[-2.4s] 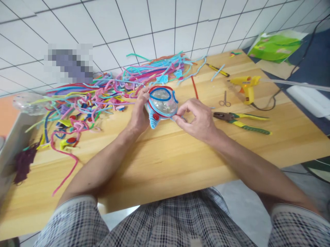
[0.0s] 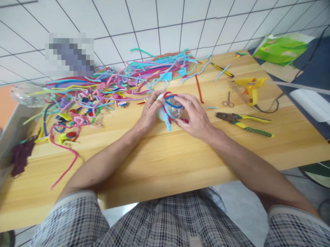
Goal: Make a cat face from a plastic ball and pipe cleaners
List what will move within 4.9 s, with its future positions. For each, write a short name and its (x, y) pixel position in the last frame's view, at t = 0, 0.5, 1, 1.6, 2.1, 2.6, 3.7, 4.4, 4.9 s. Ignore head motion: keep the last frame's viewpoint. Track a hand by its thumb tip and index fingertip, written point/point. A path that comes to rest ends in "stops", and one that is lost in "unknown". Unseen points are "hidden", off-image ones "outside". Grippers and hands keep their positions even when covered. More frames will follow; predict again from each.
right hand: (174, 118)/(170, 98) (175, 119)/(170, 100) (174, 119)/(169, 99) (173, 119)/(171, 97) (175, 118)/(173, 97) (177, 118)/(176, 97) (178, 117)/(169, 109) (176, 117)/(166, 109) (180, 116)/(170, 101)

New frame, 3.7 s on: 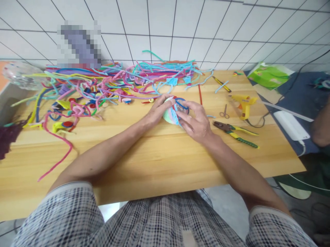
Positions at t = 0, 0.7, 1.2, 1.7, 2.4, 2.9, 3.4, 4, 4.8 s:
plastic ball cat face with blue ears: (175, 111) (174, 112) (174, 114) (180, 105) (174, 105) (174, 106) (177, 109) (177, 112) (182, 117)
left hand: (176, 100)/(174, 100) (177, 101)/(174, 101) (171, 86)/(173, 104) (170, 96)/(175, 96) (168, 93)/(166, 97) (168, 91)/(163, 100) (170, 95)/(168, 103) (170, 95)/(167, 106) (175, 103)/(174, 109)
right hand: (180, 121)/(173, 112) (179, 121)/(171, 112) (184, 120)/(176, 105) (189, 107)/(184, 98) (179, 118)/(180, 102) (178, 118)/(182, 100) (186, 115)/(187, 103) (183, 119)/(185, 106) (194, 103)/(188, 105)

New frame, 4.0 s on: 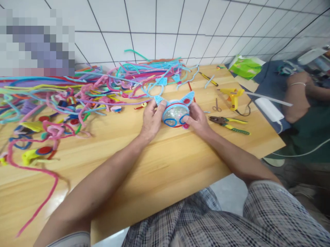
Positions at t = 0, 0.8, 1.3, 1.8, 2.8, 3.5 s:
plastic ball cat face with blue ears: (175, 114) (181, 119) (181, 120) (181, 120) (172, 108) (155, 94)
left hand: (167, 98)/(163, 108) (175, 106)/(171, 111) (175, 105)/(170, 112) (173, 104)/(169, 112) (174, 104)/(166, 99) (166, 100)/(145, 90)
right hand: (183, 120)/(180, 105) (193, 103)/(184, 105) (192, 101)/(185, 107) (193, 103)/(184, 106) (185, 100)/(180, 99) (214, 118)/(216, 115)

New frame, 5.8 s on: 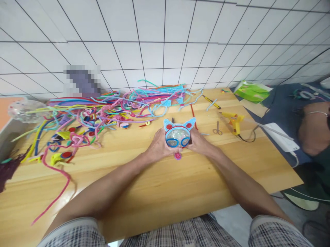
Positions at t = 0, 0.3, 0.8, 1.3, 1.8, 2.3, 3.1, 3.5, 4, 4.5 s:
plastic ball cat face with blue ears: (177, 137) (175, 131) stops
right hand: (179, 143)/(176, 134) (178, 139)/(176, 130) (180, 143)/(181, 132) (179, 141)/(180, 133) (179, 140)/(178, 129) (182, 140)/(179, 127) (194, 125)/(192, 124) (193, 127)/(193, 126) stops

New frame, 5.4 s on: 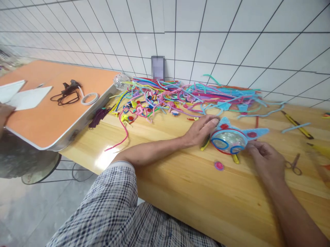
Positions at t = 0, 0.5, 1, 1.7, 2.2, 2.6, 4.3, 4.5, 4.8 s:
light pink pipe cleaner: hidden hidden hidden hidden hidden (166, 99) (150, 91) (148, 67) (210, 110)
left hand: (219, 120)/(221, 121) (205, 114)/(206, 111) (216, 123)/(220, 122) stops

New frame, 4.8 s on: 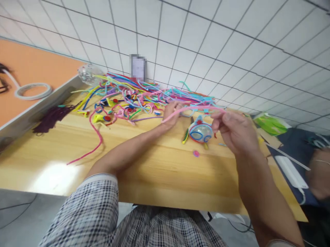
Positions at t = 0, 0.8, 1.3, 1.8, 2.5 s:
light pink pipe cleaner: (195, 108) (225, 143) (226, 148) (235, 154) (248, 165)
left hand: (181, 104)/(184, 108) (217, 153)/(202, 154) (214, 162)/(205, 167) (208, 163)/(206, 171) (215, 166)/(207, 170)
right hand: (219, 111)/(212, 120) (240, 139)/(237, 145) (236, 133)/(229, 139) (254, 133)/(248, 139) (262, 142)/(252, 149)

